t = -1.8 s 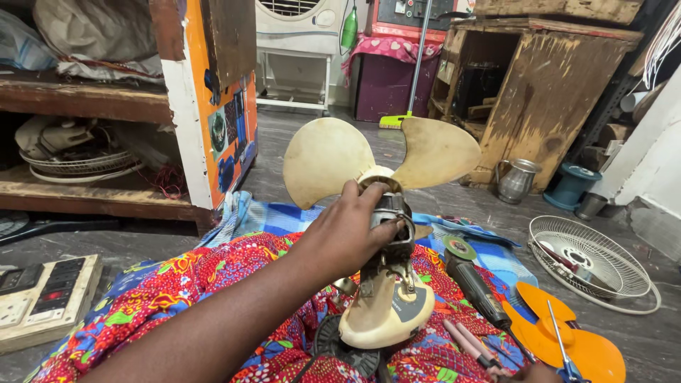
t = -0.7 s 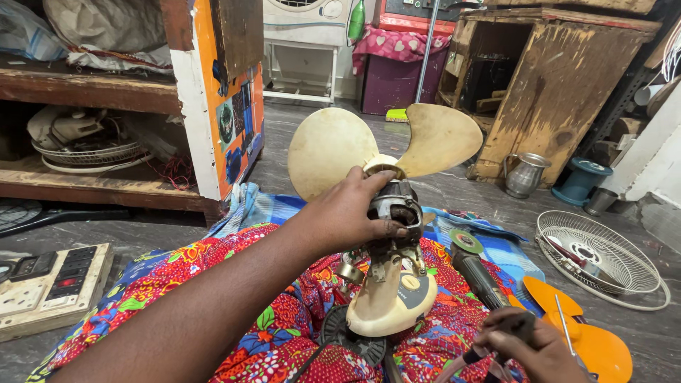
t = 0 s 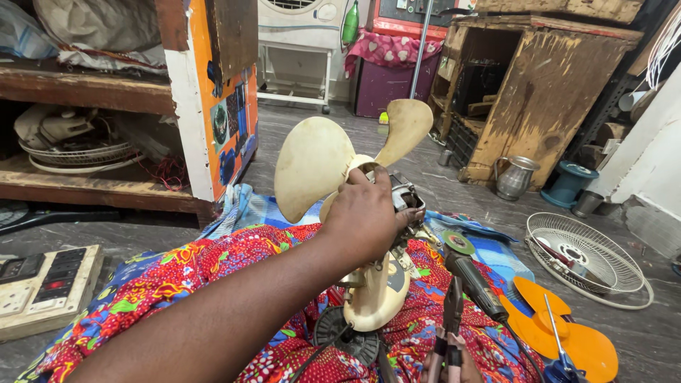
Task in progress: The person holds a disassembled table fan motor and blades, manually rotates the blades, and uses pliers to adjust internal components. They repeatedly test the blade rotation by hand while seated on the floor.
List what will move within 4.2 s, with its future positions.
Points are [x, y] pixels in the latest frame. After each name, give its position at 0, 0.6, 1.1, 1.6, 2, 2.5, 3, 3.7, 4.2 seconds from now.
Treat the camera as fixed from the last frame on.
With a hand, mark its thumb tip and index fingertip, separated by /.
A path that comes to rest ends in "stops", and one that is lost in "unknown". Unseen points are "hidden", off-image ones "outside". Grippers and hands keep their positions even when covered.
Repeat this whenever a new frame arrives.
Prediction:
cream table fan with exposed motor and blades: [380, 213] [379, 212] [386, 221] [388, 224] [390, 226] [388, 227] [390, 227] [380, 224] [381, 227]
pliers with pink handles: [449, 335] [488, 285] [461, 228] [459, 227] [462, 206] [461, 221] [461, 215] [490, 219] [503, 201]
left hand: [420, 214]/[370, 170] [395, 221]/[368, 170] [402, 244]/[378, 177] [409, 252]/[383, 180] [400, 254]/[388, 188] [396, 253]/[387, 190] [397, 255]/[391, 191] [382, 249]/[377, 188] [382, 255]/[382, 190]
right hand: [449, 323]/[430, 325] [477, 332]/[481, 301] [458, 276]/[465, 256] [453, 268]/[464, 257] [457, 245]/[477, 210] [480, 256]/[497, 240] [458, 245]/[475, 219] [468, 249]/[488, 223] [473, 234]/[496, 214]

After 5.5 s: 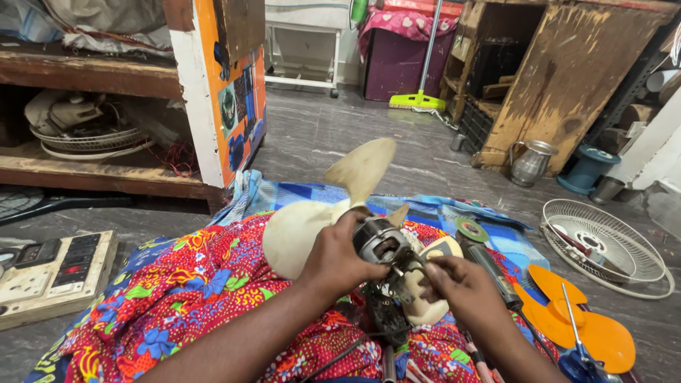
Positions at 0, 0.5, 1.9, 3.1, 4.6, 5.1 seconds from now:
cream table fan with exposed motor and blades: [372, 242] [414, 193] [373, 204] [365, 200] [366, 192] [362, 189]
left hand: [383, 271]/[366, 218] [447, 209]/[430, 150] [386, 224]/[368, 162] [396, 219]/[379, 158] [395, 211]/[374, 165] [390, 207]/[369, 157]
right hand: [429, 270]/[421, 267] [469, 216]/[456, 218] [415, 231]/[402, 244] [360, 349]/[358, 347] [469, 350]/[490, 353] [492, 358]/[502, 349]

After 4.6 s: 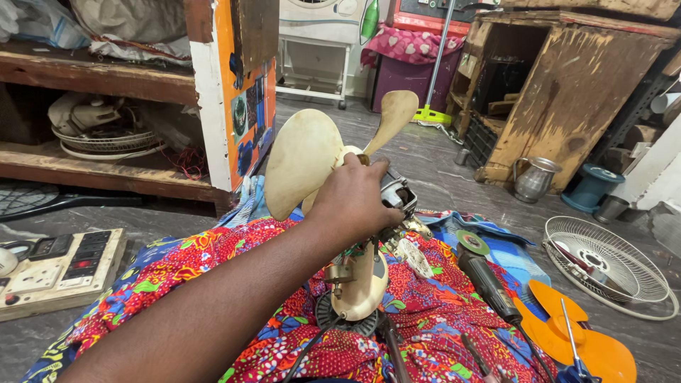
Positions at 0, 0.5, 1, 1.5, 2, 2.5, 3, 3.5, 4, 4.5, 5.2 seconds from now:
pliers with pink handles: [485, 368] [485, 368] [488, 285] [467, 263] [457, 265] [457, 262] [449, 280] [451, 285] [453, 282] [439, 283] [433, 289]
right hand: [468, 365]/[489, 370] [491, 374]/[502, 365] [498, 322]/[495, 285] [480, 302]/[471, 261] [473, 315]/[464, 264] [471, 308]/[466, 260] [449, 323]/[461, 316] [456, 327]/[468, 306] [461, 329]/[464, 308] [443, 323]/[454, 303] [431, 327]/[439, 302]

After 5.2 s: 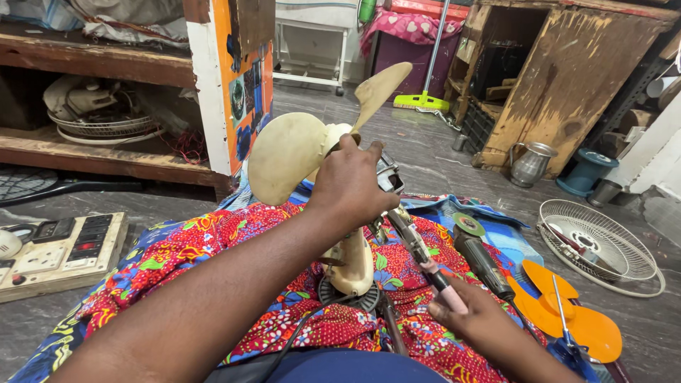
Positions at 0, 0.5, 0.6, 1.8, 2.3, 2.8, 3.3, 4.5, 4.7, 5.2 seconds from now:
cream table fan with exposed motor and blades: [356, 181] [354, 181] [352, 180] [362, 183] [364, 187] [364, 187] [373, 192] stops
pliers with pink handles: [430, 268] [429, 265] [431, 253] [427, 277] [418, 286] [436, 280] [452, 289] [435, 274] [431, 275] [435, 281]
left hand: [393, 199]/[373, 144] [389, 197]/[369, 157] [387, 195]/[367, 154] [393, 203]/[380, 153] [392, 209]/[383, 164] [394, 210]/[386, 159] [414, 219]/[398, 170] [404, 208]/[385, 165] [404, 209]/[384, 167] [407, 214]/[391, 165]
right hand: [428, 304]/[435, 281] [424, 303]/[428, 286] [434, 295]/[455, 256] [425, 317]/[427, 309] [427, 328]/[413, 316] [437, 319]/[453, 290] [438, 331]/[446, 329] [427, 312]/[433, 279] [429, 318]/[423, 311] [434, 325]/[437, 324]

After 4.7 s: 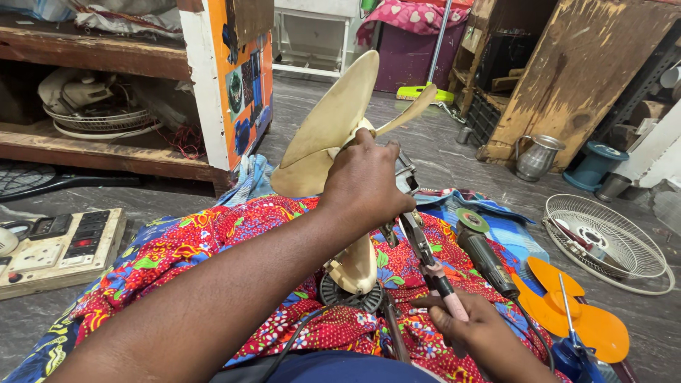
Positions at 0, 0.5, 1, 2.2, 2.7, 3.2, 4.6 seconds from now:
pliers with pink handles: [433, 272] [437, 278] [428, 278] [427, 279] [426, 282] [426, 283] [446, 331]
left hand: [405, 206]/[385, 162] [408, 211]/[392, 160] [402, 214]/[386, 166] [401, 216]/[391, 158] [401, 216]/[393, 156] [400, 217]/[394, 154] [368, 224]/[393, 160]
right hand: [431, 316]/[425, 308] [436, 322]/[439, 322] [430, 319]/[444, 299] [420, 326]/[424, 296] [422, 329]/[433, 327] [418, 331]/[419, 332] [450, 357]/[460, 350]

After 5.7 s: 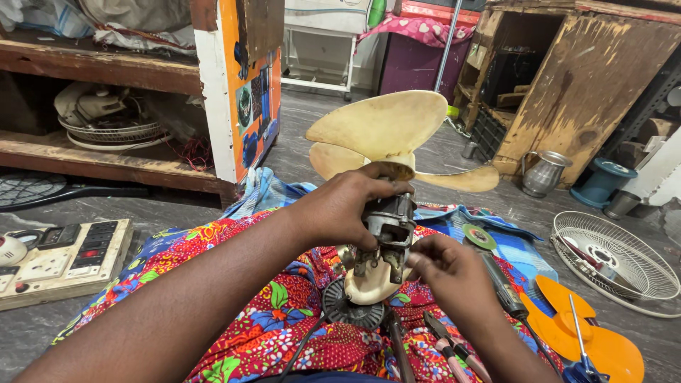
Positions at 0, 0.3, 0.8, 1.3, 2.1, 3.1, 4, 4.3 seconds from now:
cream table fan with exposed motor and blades: [383, 215] [385, 219] [386, 216] [386, 218] [390, 214] [391, 217] [395, 218] [398, 219]
left hand: [371, 248]/[410, 188] [371, 250]/[414, 192] [373, 245]/[418, 184] [374, 253]/[412, 189] [380, 251]/[417, 187] [380, 253]/[418, 190] [383, 258]/[422, 193] [392, 257]/[428, 195]
right hand: [412, 258]/[410, 252] [471, 204]/[489, 158] [411, 287]/[423, 288] [447, 189]/[447, 127] [433, 298]/[442, 286] [453, 218]/[473, 177] [454, 181]/[405, 125] [457, 161]/[433, 108]

